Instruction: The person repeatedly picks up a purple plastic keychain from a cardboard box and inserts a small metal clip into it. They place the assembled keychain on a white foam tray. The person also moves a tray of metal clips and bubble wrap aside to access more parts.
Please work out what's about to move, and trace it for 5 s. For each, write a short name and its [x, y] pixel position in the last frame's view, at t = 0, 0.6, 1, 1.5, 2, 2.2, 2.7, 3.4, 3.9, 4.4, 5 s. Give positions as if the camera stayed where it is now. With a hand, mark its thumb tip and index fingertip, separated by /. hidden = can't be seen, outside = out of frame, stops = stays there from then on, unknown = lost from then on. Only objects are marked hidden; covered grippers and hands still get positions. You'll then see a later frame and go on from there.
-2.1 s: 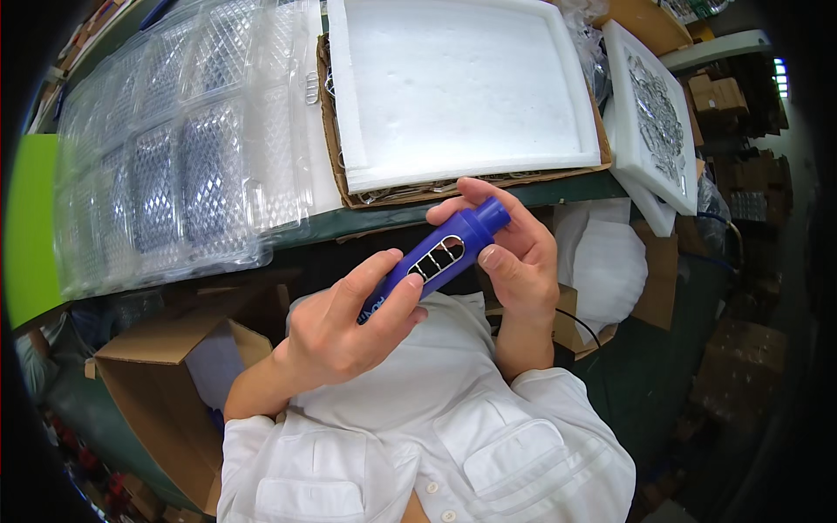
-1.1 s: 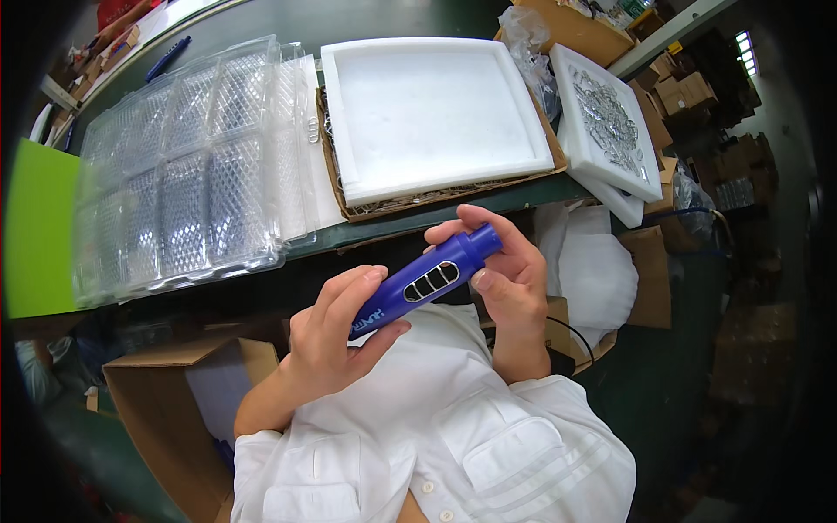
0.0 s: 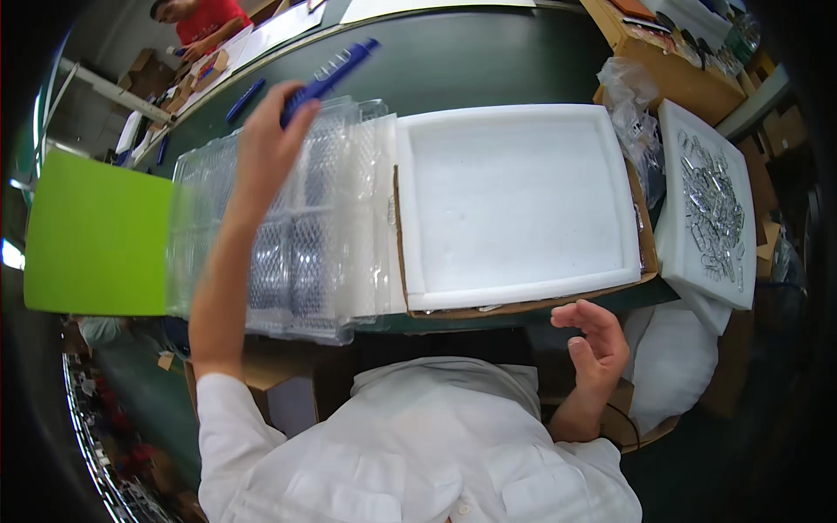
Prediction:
purple plastic housing with metal trim: [327, 78] [256, 110] stops
empty white foam tray: [517, 207] [513, 211] [521, 193] [662, 208] [770, 392] [788, 325] [777, 230] [729, 203] [721, 196] [774, 392] [748, 371]
white foam tray of metal clips: [709, 207] [709, 207] [709, 207] [709, 207] [709, 207] [709, 207] [709, 207] [709, 207] [709, 207] [711, 208] [718, 156]
left hand: [312, 107]/[299, 88] [404, 196]/[374, 224] [349, 158]/[338, 182] [224, 218]/[231, 188] [264, 264]/[264, 248] [275, 268]/[274, 252] [290, 285]/[288, 273] [296, 301]/[295, 291] [305, 314]/[308, 305] [667, 277]/[689, 262] [734, 237]/[749, 205]
right hand: [568, 341]/[580, 301] [615, 277]/[635, 256] [649, 300]/[677, 266] [684, 364]/[688, 347] [706, 440]/[704, 429] [732, 398]/[729, 385] [764, 346]/[759, 326] [719, 284]/[707, 271] [728, 270]/[706, 262] [719, 423]/[721, 403] [702, 403]/[698, 390]

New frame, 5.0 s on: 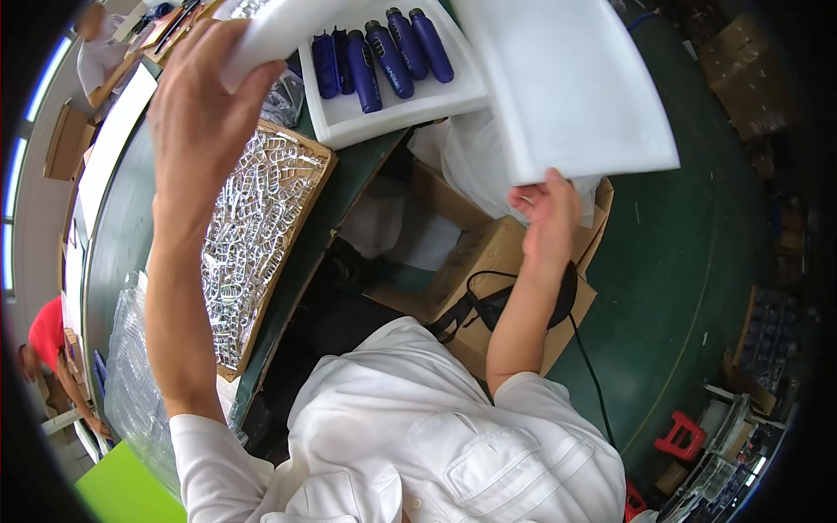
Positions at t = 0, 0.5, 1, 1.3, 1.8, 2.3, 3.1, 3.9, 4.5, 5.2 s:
empty white foam tray: [575, 85] [426, 72] [428, 88] [432, 73] [419, 89] [456, 78] [456, 78] hidden hidden hidden
white foam tray of metal clips: [275, 20] [345, 24] [363, 47] [286, 65] [348, 35] [364, 27] [350, 22] stops
purple plastic housing: hidden hidden hidden hidden hidden hidden hidden hidden [348, 483] [327, 512]
left hand: [276, 65]/[253, 31] [294, 82]/[282, 49] [303, 101]/[293, 73] [265, 103]/[247, 71] [286, 93]/[276, 60] [373, 108]/[377, 78] [191, 412]/[182, 399] [406, 498]/[410, 500] [350, 486]/[347, 489] [312, 514]/[315, 511]
right hand: [552, 170]/[537, 164] [404, 112]/[401, 131] [461, 59]/[484, 67] [481, 54]/[489, 55] [469, 56]/[505, 57] [524, 63]/[528, 70] [460, 57]/[475, 41] [257, 145]/[265, 130] [267, 150]/[266, 133] [240, 246]/[231, 236]

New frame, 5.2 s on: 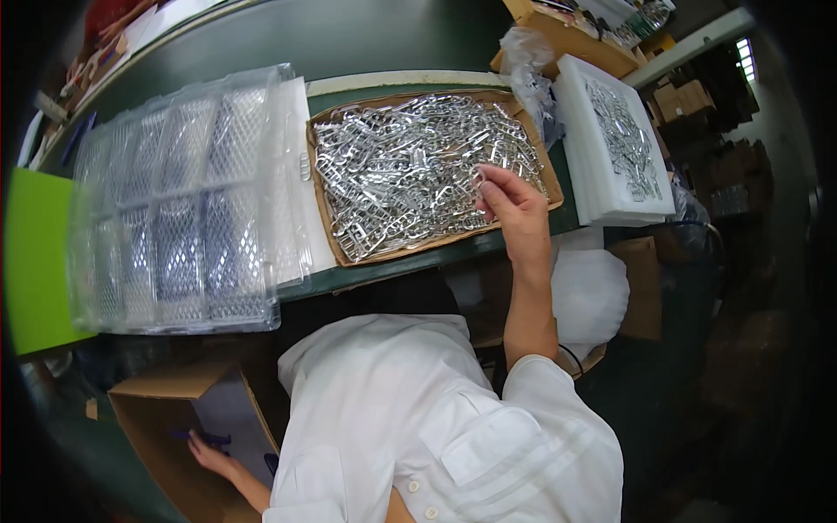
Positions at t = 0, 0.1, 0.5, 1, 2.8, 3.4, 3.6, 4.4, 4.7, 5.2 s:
purple plastic housing: [203, 438] [171, 438] [376, 294] [423, 309] [424, 300] [431, 288] [377, 169] [233, 86] [196, 68] [196, 68]
small silver metal clip: [480, 177] [475, 182] [470, 261] [432, 301] [437, 292] [443, 284] [397, 149] hidden hidden hidden
left hand: [188, 430]/[188, 427] [164, 433]/[159, 421] [355, 296]/[381, 268] [406, 334]/[437, 293] [416, 340]/[407, 276] [408, 326]/[424, 293] [365, 196]/[373, 158] [150, 433]/[145, 428] [238, 462]/[235, 457] [239, 472]/[242, 468]
right hand: [484, 187]/[477, 171] [482, 192]/[478, 172] [485, 252]/[487, 228] [455, 285]/[464, 281] [457, 271]/[469, 249] [456, 256]/[468, 229] [470, 242]/[484, 211] [454, 172]/[444, 160] [477, 151]/[476, 141] [503, 150]/[507, 143]

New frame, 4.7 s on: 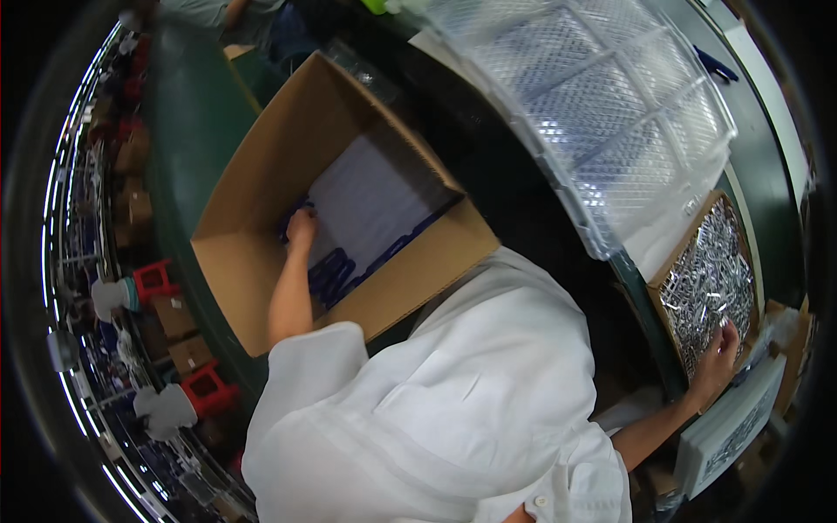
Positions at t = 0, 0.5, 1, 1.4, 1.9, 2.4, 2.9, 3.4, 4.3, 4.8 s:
purple plastic housing: [293, 220] [301, 221] [313, 218] hidden hidden hidden [377, 186] [552, 249] [640, 300] [638, 325]
small silver metal clip: [723, 322] hidden hidden hidden [712, 367] [718, 379] [698, 367] stops
left hand: [309, 220]/[311, 215] [291, 221]/[295, 221] [294, 220]/[305, 221] [281, 171]/[296, 167] [370, 147]/[371, 155] [404, 198]/[408, 210] [375, 167]/[389, 171] [617, 267]/[620, 291] [683, 320]/[683, 321] [670, 341]/[678, 339]
right hand: [723, 332]/[728, 325] [727, 351]/[729, 349] [730, 328]/[735, 321] [707, 341]/[714, 337] [712, 374]/[717, 370] [722, 391]/[727, 385] [704, 373]/[710, 365] [704, 374]/[712, 369] [707, 367]/[720, 352] [697, 371]/[715, 367]

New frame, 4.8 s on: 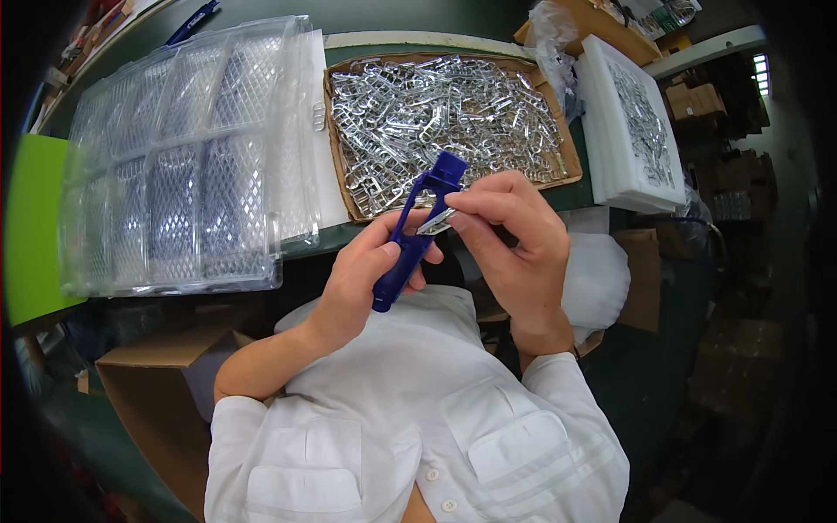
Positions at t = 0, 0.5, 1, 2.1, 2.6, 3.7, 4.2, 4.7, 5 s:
purple plastic housing: [417, 231] [423, 222] [422, 210] [437, 259] [365, 30] [185, 38] stops
small silver metal clip: [437, 220] [417, 227] [413, 216] [450, 252] [381, 18] hidden hidden hidden hidden
left hand: [393, 245]/[423, 215] [394, 257]/[418, 214] [406, 233]/[414, 222] [416, 300]/[413, 228] [349, 58]/[345, 18] [239, 440]/[239, 438] [230, 442]/[230, 438] [223, 449]/[227, 447] [206, 453]/[207, 455]
right hand: [456, 219]/[457, 196] [443, 214]/[450, 206] [434, 201]/[451, 165] [466, 238]/[474, 217] [494, 204]/[499, 192] [490, 127]/[493, 116] [508, 128]/[510, 124] [498, 110]/[503, 106] [508, 110]/[504, 100]

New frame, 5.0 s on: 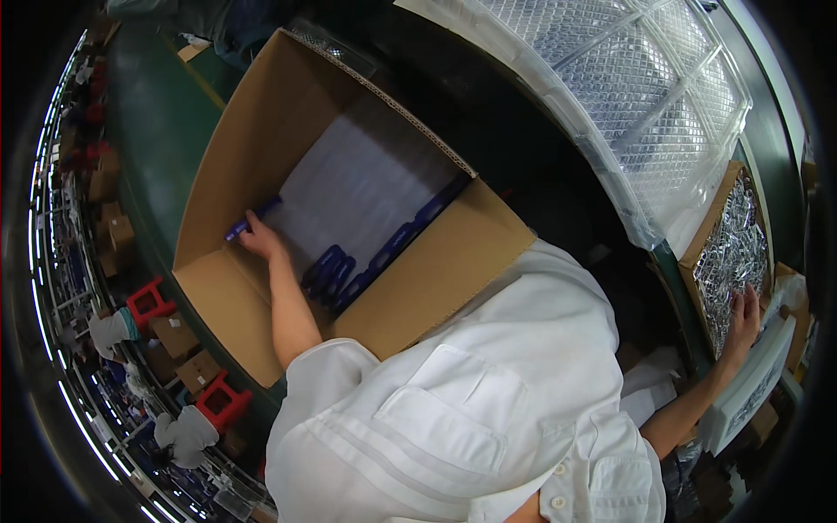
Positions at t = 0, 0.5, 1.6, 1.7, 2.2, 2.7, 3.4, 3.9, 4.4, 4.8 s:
purple plastic housing: [254, 218] [361, 172] [682, 329] [681, 335] [681, 332] [683, 321] [687, 330] [678, 347] [734, 301] [774, 90]
small silver metal clip: hidden hidden [714, 346] [704, 347] [689, 333] [681, 323] [687, 341] [691, 354] [744, 308] hidden
left hand: [250, 212]/[248, 213] [374, 174]/[347, 152] [669, 341]/[681, 321] [669, 348]/[680, 329] [660, 337]/[681, 326] [677, 323]/[665, 320] [675, 339]/[681, 321] [661, 354]/[705, 335] [727, 299]/[759, 287] unknown
right hand: [743, 295]/[745, 286] [738, 311]/[739, 304] [718, 350]/[728, 349] [709, 348]/[718, 347] [698, 331]/[705, 339] [694, 323]/[705, 316] [696, 333]/[714, 327] [688, 354]/[715, 349] [697, 350]/[714, 347] [705, 354]/[718, 353]

